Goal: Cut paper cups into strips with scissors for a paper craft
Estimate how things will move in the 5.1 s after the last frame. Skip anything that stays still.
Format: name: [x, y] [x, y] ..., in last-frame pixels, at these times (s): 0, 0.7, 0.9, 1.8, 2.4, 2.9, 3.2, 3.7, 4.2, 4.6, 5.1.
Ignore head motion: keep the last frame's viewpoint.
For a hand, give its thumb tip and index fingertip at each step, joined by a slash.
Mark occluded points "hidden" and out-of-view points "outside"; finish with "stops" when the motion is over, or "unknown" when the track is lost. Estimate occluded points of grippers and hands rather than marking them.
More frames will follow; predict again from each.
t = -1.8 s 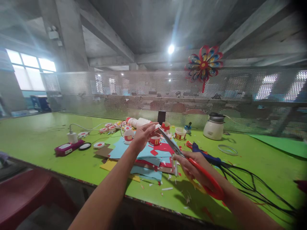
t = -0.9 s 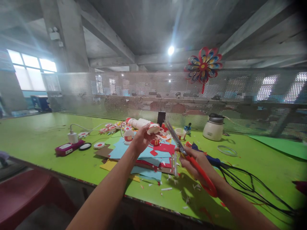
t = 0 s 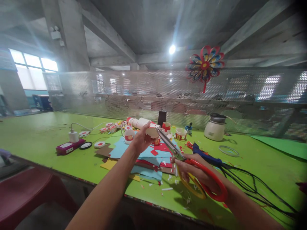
scissors with red and yellow handles: [188, 164] [188, 165] [187, 165] [188, 166] [190, 168] [192, 156] [192, 157] [189, 160] [184, 159] stops
small white cut paper cup piece: [154, 131] [152, 134] [152, 135] [153, 135] [151, 134] [157, 132] [158, 131] [157, 126] stops
right hand: [177, 161]/[186, 178] [180, 157]/[174, 168] [179, 158]/[174, 169] [178, 157]/[179, 173] [178, 167]/[184, 184] [180, 155]/[178, 153] [180, 153]/[180, 157] [180, 155]/[178, 152] [184, 161]/[179, 150] [181, 160]/[178, 152] [184, 162]/[179, 153]

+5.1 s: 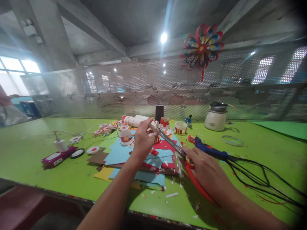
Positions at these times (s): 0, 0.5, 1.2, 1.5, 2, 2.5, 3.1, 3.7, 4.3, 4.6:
scissors with red and yellow handles: [186, 161] [188, 161] [195, 158] [191, 158] [187, 157] [188, 158] [189, 156] stops
left hand: [158, 132]/[156, 119] [159, 133]/[157, 119] [163, 133]/[159, 120] [162, 132]/[157, 118] [156, 130]/[154, 118] [157, 133]/[156, 119] [161, 133]/[156, 120] [162, 134]/[158, 121] stops
right hand: [188, 161]/[181, 151] [189, 160]/[182, 150] [185, 152]/[180, 148] [183, 154]/[178, 149] [190, 157]/[182, 147] [190, 157]/[182, 147] [192, 155]/[183, 146] [196, 154]/[184, 145] [197, 154]/[185, 146] [198, 155]/[186, 147]

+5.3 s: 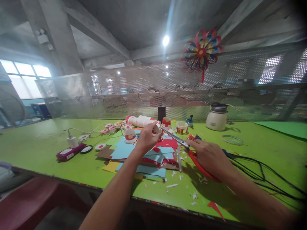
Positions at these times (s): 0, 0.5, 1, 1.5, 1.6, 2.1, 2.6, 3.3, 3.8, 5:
right hand: [196, 150]/[186, 144] [182, 154]/[180, 153] [191, 150]/[182, 143] [186, 151]/[180, 145] [183, 152]/[180, 150] [187, 150]/[181, 143] [187, 151]/[181, 144] [191, 146]/[186, 144] [190, 149]/[182, 143] [189, 151]/[181, 144]

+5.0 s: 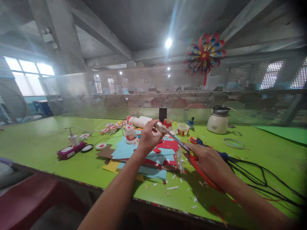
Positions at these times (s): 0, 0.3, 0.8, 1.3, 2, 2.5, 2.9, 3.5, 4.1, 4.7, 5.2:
scissors with red and yellow handles: [191, 157] [191, 157] [192, 158] [195, 159] [193, 159] [193, 160] [197, 151] [201, 144] [202, 144] [200, 156] [194, 158]
small white cut paper cup piece: [160, 127] [160, 128] [161, 128] [161, 128] [162, 129] [161, 130] [162, 129] [182, 144] [183, 142] [154, 121] [155, 123]
left hand: [164, 132]/[160, 121] [164, 132]/[160, 121] [166, 133]/[161, 122] [166, 134]/[162, 123] [166, 134]/[162, 122] [164, 135]/[161, 124] [166, 135]/[162, 124] [186, 154]/[185, 139] [182, 151]/[185, 136] [148, 123]/[156, 118] [151, 124]/[158, 118]
right hand: [191, 153]/[182, 146] [192, 154]/[183, 147] [189, 153]/[180, 149] [185, 156]/[181, 154] [188, 154]/[182, 150] [189, 153]/[183, 151] [191, 148]/[188, 146] [188, 147]/[188, 134] [191, 145]/[189, 137] [193, 155]/[186, 161] [189, 156]/[181, 165]

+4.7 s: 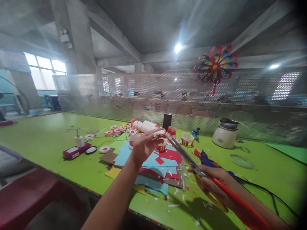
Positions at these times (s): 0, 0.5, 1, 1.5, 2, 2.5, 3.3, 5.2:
scissors with red and yellow handles: [206, 178] [200, 181] [199, 180] [199, 180] [198, 179] [199, 180] [199, 178] [207, 187]
small white cut paper cup piece: [160, 134] [161, 136] [165, 137] [165, 138] [165, 137] [165, 138] [165, 137] [162, 147]
left hand: [154, 135]/[163, 130] [157, 136]/[165, 131] [160, 138]/[169, 133] [161, 138]/[169, 133] [162, 138]/[169, 133] [162, 139]/[169, 133] [161, 138]/[168, 132] [159, 139]/[164, 144]
right hand: [199, 177]/[191, 180] [196, 178]/[185, 185] [194, 177]/[183, 182] [193, 178]/[183, 178] [191, 179]/[186, 185] [193, 179]/[184, 181] [195, 175]/[195, 195] [215, 187]/[199, 191]

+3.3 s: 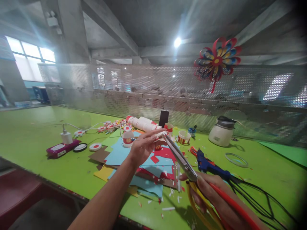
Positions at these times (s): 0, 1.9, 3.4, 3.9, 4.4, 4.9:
scissors with red and yellow handles: [198, 181] [204, 189] hidden [204, 190] stops
small white cut paper cup piece: [162, 135] [157, 146] [158, 149] stops
left hand: [157, 136]/[165, 130] [155, 137]/[160, 142] [156, 139]/[162, 147] [156, 139]/[163, 146] [157, 139]/[162, 145] [157, 139]/[161, 144]
right hand: [193, 178]/[192, 200] [213, 190]/[196, 193] unknown

